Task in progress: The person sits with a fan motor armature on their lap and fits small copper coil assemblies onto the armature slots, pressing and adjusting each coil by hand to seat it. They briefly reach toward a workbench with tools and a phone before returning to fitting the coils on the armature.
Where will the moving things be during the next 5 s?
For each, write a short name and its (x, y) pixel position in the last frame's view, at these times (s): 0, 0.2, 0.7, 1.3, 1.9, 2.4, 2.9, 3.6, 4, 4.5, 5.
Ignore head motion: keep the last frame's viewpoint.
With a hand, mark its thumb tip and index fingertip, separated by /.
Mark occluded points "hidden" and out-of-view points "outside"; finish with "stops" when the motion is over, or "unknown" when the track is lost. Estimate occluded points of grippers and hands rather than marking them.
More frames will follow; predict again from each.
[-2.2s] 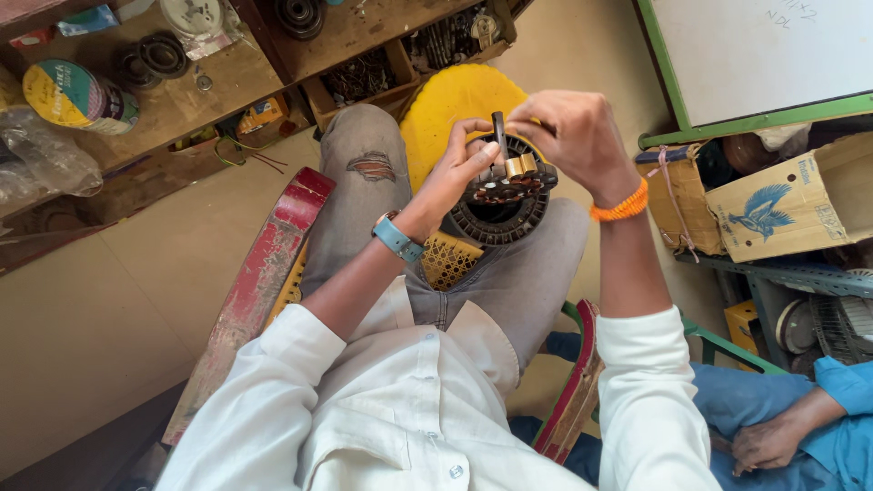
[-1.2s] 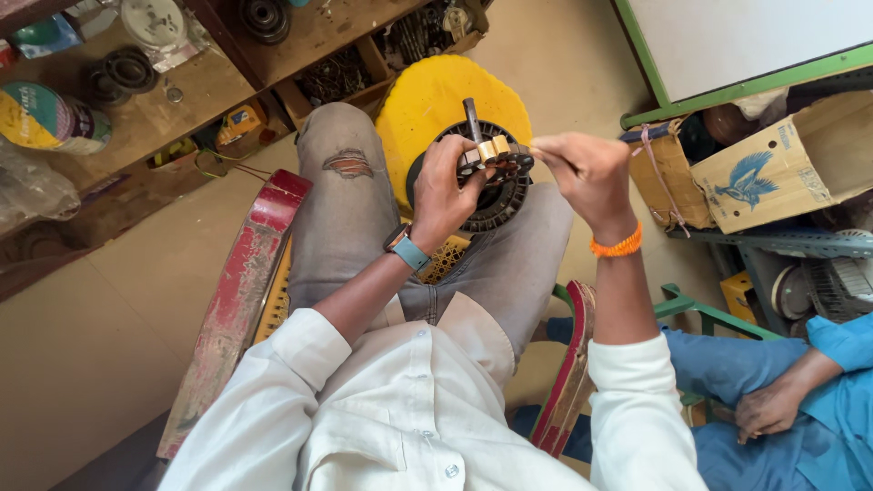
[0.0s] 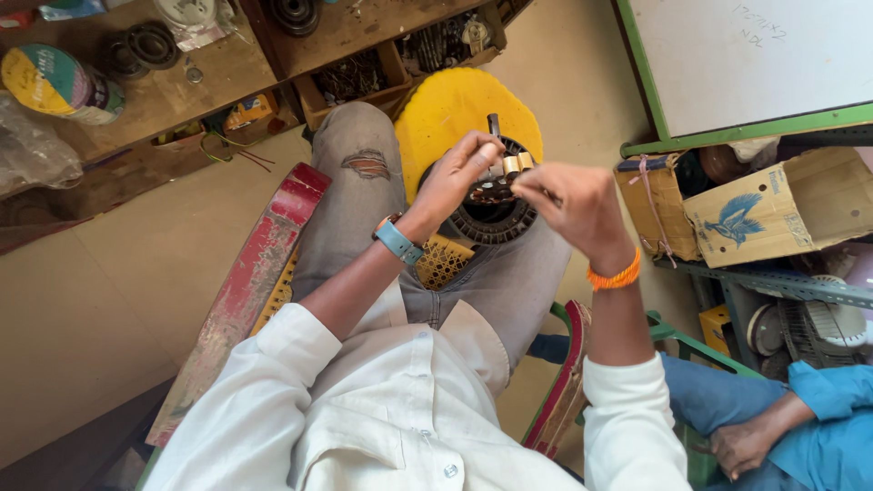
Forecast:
thin copper wire: (513, 185) (508, 223) (536, 163) (497, 128) (520, 188) (557, 190) (525, 132) (498, 132) (514, 174) (525, 210) (538, 238)
left hand: (495, 153)/(503, 151) (511, 188)/(501, 152) (503, 185)/(490, 168) (506, 177)/(485, 133) (501, 159)/(504, 150) (507, 186)/(502, 161) (507, 187)/(497, 157) (482, 132)/(485, 121) (501, 151)/(507, 150) (509, 178)/(508, 162) (508, 186)/(498, 158)
right hand: (517, 188)/(526, 184) (512, 226)/(516, 224) (541, 165)/(548, 162) (498, 126)/(502, 123) (523, 193)/(529, 191) (563, 195)/(566, 192) (526, 130)/(532, 128) (497, 132)/(508, 127) (520, 174)/(528, 171) (527, 215)/(531, 212) (541, 241)/(541, 236)

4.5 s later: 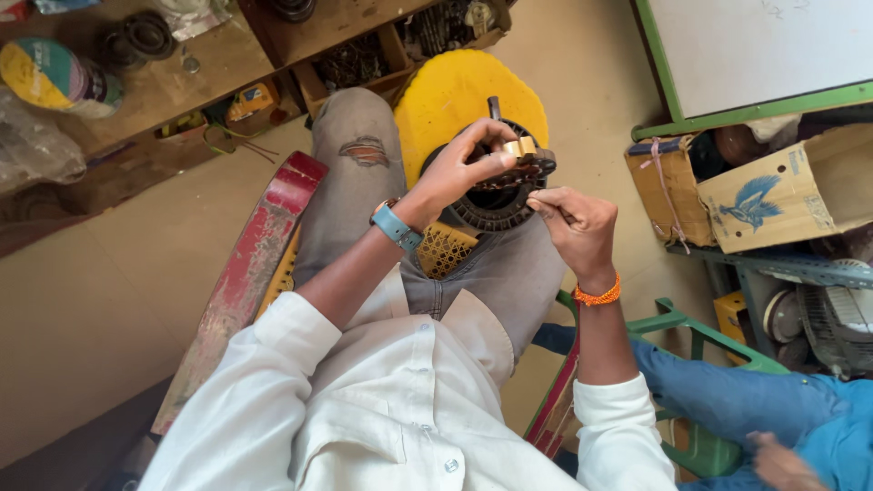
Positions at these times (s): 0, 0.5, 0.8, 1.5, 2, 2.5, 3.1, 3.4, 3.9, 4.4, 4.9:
thin copper wire: (529, 196) (544, 225) (550, 150) (491, 112) (504, 141) (519, 214) (539, 130) (513, 113) (504, 127) (525, 191) (512, 200)
left hand: (512, 163)/(511, 147) (511, 172)/(500, 143) (509, 169)/(495, 148) (508, 161)/(488, 115) (492, 134)/(487, 112) (513, 179)/(504, 136) (510, 174)/(495, 154) (511, 175)/(495, 151) (488, 141)/(488, 129) (498, 154)/(495, 141) (505, 170)/(495, 149)
right hand: (532, 201)/(535, 198) (547, 227)/(546, 222) (562, 150)/(565, 147) (497, 110)/(496, 107) (512, 138)/(513, 137) (526, 217)/(526, 215) (543, 128)/(548, 125) (513, 111)/(517, 106) (508, 125)/(514, 119) (526, 197)/(530, 194) (518, 206)/(519, 202)

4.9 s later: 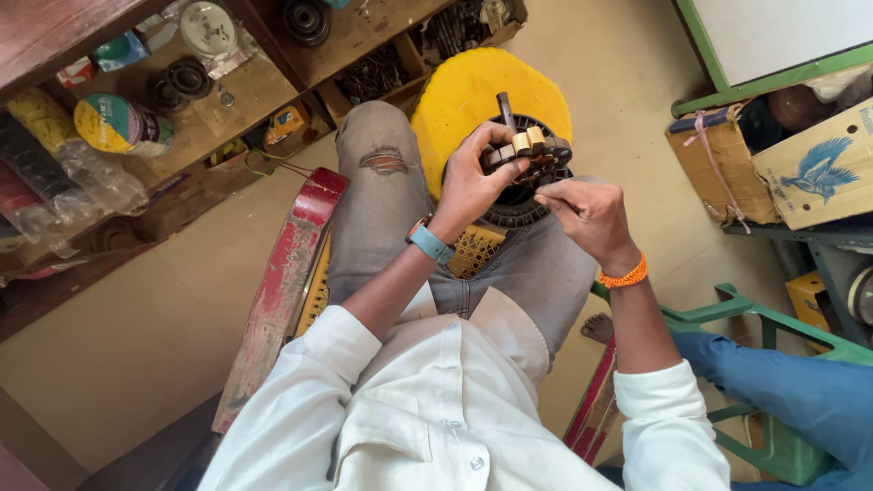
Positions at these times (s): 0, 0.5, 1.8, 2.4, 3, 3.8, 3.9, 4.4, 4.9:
thin copper wire: (536, 194) (584, 177) (510, 126) (560, 205) (550, 114) (532, 137) (538, 155) (573, 197) (558, 122)
left hand: (525, 164)/(513, 144) (529, 164)/(515, 142) (507, 137)/(511, 114) (538, 171)/(522, 138) (531, 166)/(513, 150) (516, 134)/(521, 128) (519, 135)/(523, 129) (535, 170)/(528, 128) (530, 171)/(525, 143)
right hand: (542, 199)/(543, 195) (596, 183)/(594, 177) (515, 122)/(519, 117) (566, 209)/(565, 204) (553, 112)/(555, 107) (534, 136)/(544, 129) (543, 153)/(552, 147) (576, 200)/(575, 196) (560, 118)/(566, 114)

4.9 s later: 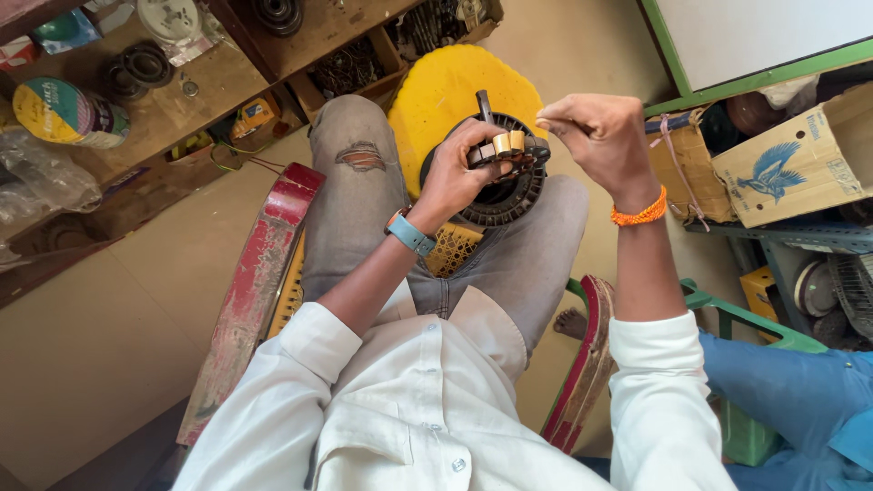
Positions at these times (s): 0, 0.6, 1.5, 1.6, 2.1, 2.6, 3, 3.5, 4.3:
fan motor armature with shaft and copper coils: (507, 149) (508, 150) (499, 159) (499, 161) (510, 155) (502, 155) (503, 154) (503, 157) (492, 163)
thin copper wire: (536, 121) (484, 122) (493, 141) (506, 151) (520, 207) (548, 170) (532, 133) (482, 123) (498, 161)
left hand: (507, 170)/(503, 141) (509, 170)/(475, 109) (471, 120)/(482, 101) (474, 118)/(488, 99) (511, 175)/(498, 137) (500, 172)/(489, 152) (502, 173)/(493, 151) (493, 164)/(484, 114) (485, 123)/(495, 105)
right hand: (538, 117)/(543, 113) (493, 121)/(484, 115) (500, 142)/(507, 133) (508, 151)/(514, 142) (520, 208)/(523, 204) (561, 171)/(566, 171) (540, 130)/(544, 129) (491, 117)/(491, 112) (510, 161)/(510, 155)

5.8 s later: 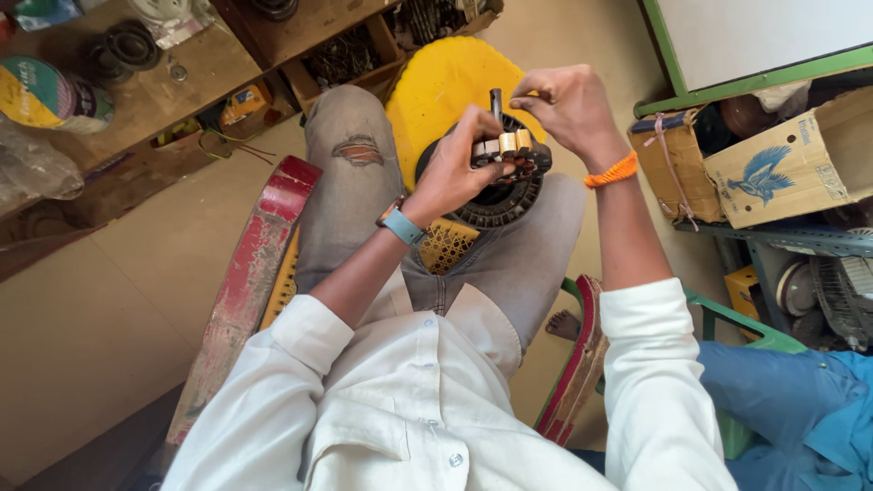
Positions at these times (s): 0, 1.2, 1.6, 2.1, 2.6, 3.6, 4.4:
thin copper wire: (511, 102) (503, 187) (562, 169) (529, 123) (506, 113) (500, 208) (538, 116)
left hand: (512, 167)/(495, 121) (507, 150)/(512, 110) (511, 164)/(500, 135) (509, 167)/(495, 140) (511, 167)/(497, 135) (515, 168)/(512, 123) (512, 169)/(497, 140)
right hand: (514, 98)/(516, 95) (510, 190)/(514, 187) (572, 174)/(571, 170) (534, 120)/(536, 115) (507, 106)/(511, 103) (506, 209)/(509, 206) (538, 112)/(546, 109)

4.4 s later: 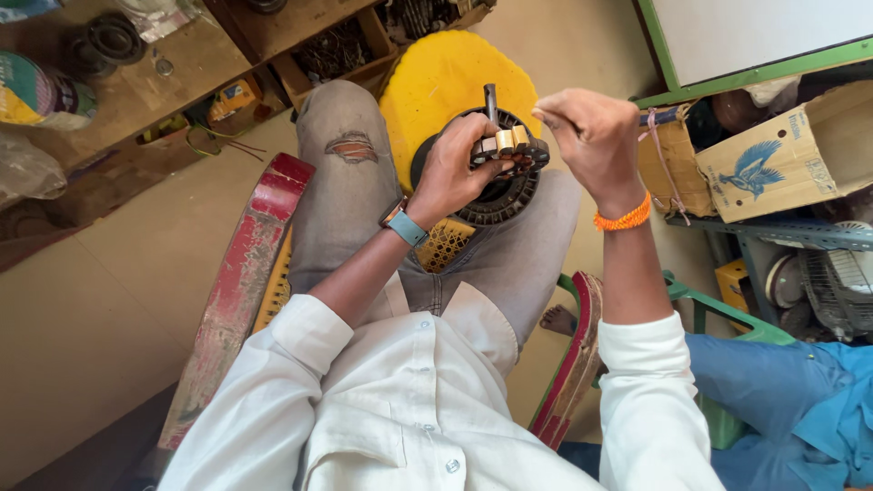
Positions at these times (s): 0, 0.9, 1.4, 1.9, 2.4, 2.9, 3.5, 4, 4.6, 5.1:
thin copper wire: (533, 112) (510, 155) (529, 202) (533, 118) (483, 98) (510, 165) (523, 177) (515, 164) (512, 217) (539, 134)
left hand: (507, 165)/(492, 136) (497, 122)/(498, 89) (510, 170)/(505, 119) (505, 165)/(490, 137) (486, 117)/(480, 80) (502, 128)/(501, 89) (512, 160)/(505, 100) (502, 146)/(507, 120) (508, 168)/(504, 127) (502, 166)/(497, 136)
right hand: (533, 108)/(542, 105) (517, 151)/(524, 145) (536, 204)/(534, 202) (536, 114)/(545, 112) (485, 96)/(488, 92) (514, 164)/(520, 157) (529, 181)/(533, 177) (525, 177)/(530, 174) (518, 219)/(519, 215) (547, 127)/(554, 125)

